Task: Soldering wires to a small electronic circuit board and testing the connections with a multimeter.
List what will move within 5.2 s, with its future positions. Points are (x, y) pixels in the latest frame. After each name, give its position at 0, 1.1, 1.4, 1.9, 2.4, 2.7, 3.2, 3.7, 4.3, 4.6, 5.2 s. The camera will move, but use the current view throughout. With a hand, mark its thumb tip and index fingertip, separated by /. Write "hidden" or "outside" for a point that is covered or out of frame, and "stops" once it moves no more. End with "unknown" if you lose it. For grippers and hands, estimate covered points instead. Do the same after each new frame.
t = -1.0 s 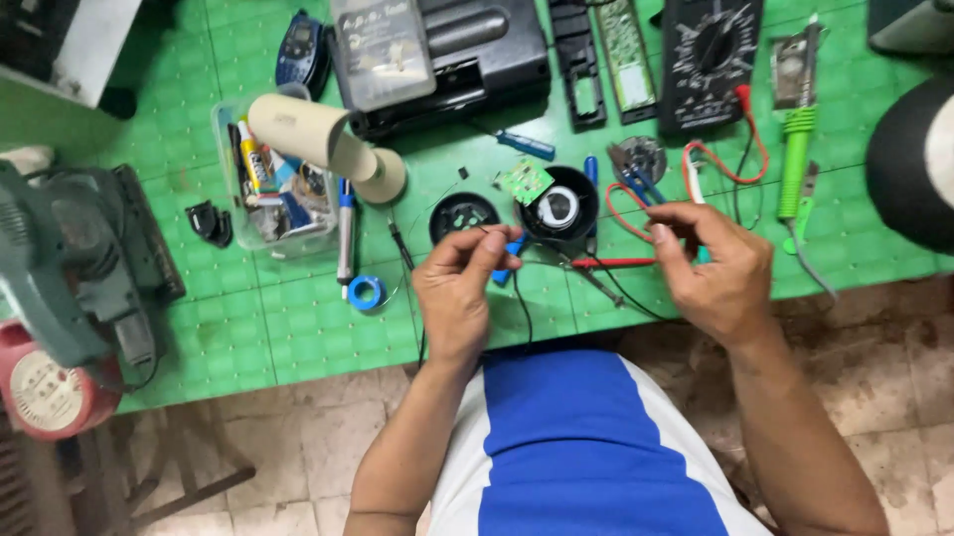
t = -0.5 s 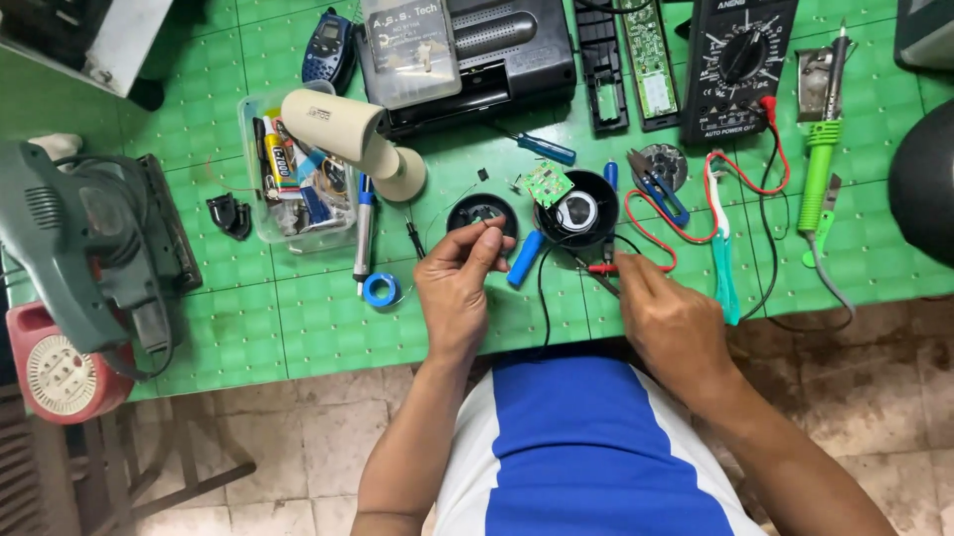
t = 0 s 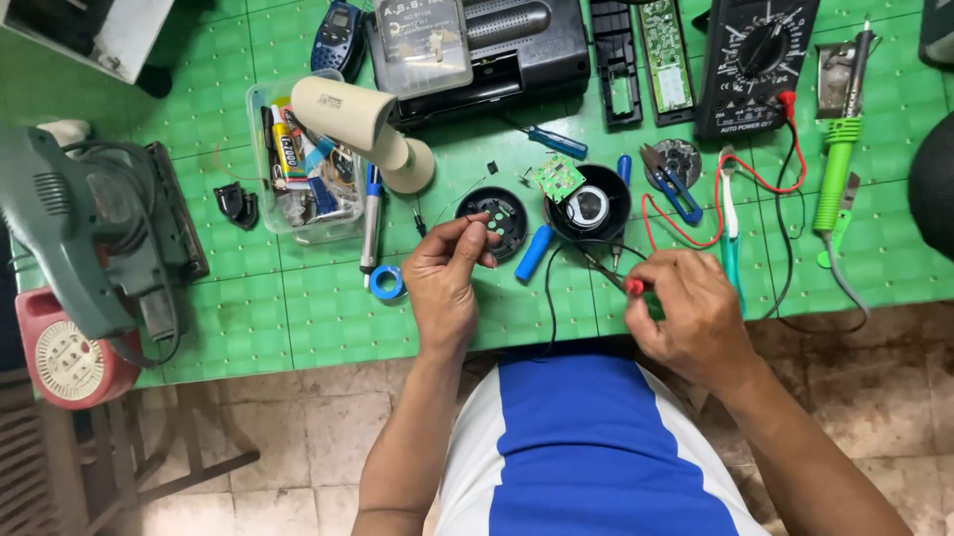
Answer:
red multimeter probe: (634, 286) (668, 273) (693, 274) (703, 299) (667, 312) (639, 314) (643, 297) (611, 220) (631, 242) (630, 241) (656, 235)
black multimeter probe: (420, 223) (420, 223) (420, 223) (420, 223) (395, 206) (387, 212) (406, 224) (552, 196) (581, 210) (585, 213) (639, 213)
left hand: (478, 225)/(481, 216) (519, 392)/(523, 388) (529, 325)/(529, 332) (463, 295)/(469, 297) (397, 244)/(404, 236) (392, 238)/(395, 248) (402, 239)/(406, 240) (536, 217)/(530, 212) (524, 202)/(517, 180) (521, 201)/(519, 188) (556, 223)/(557, 207)
right hand: (637, 292)/(634, 280) (634, 235)/(646, 233) (658, 241)/(660, 235) (665, 290)/(644, 293) (648, 315)/(628, 303) (626, 315)/(620, 306) (610, 288)/(614, 276) (554, 196)/(545, 176) (581, 219)/(563, 209) (583, 218)/(568, 220) (599, 206)/(599, 214)

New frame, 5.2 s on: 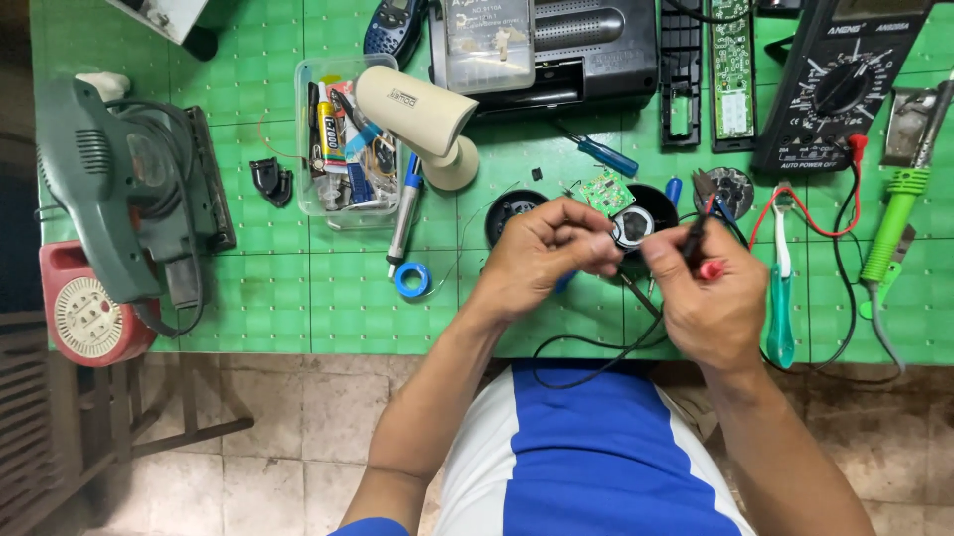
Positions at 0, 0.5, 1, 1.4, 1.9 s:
red multimeter probe: (711, 270) (738, 266) (718, 289) (681, 282) (672, 273)
black multimeter probe: (692, 243) (725, 236) (697, 260) (655, 250) (647, 239)
left hand: (607, 243)/(608, 226) (627, 239)/(629, 222) (620, 226)/(627, 214) (625, 238)/(631, 225) (627, 230)/(628, 226)
right hand: (654, 232)/(653, 239) (685, 224)/(684, 239) (669, 264)/(655, 253) (657, 252)/(640, 228) (651, 246)/(641, 215)

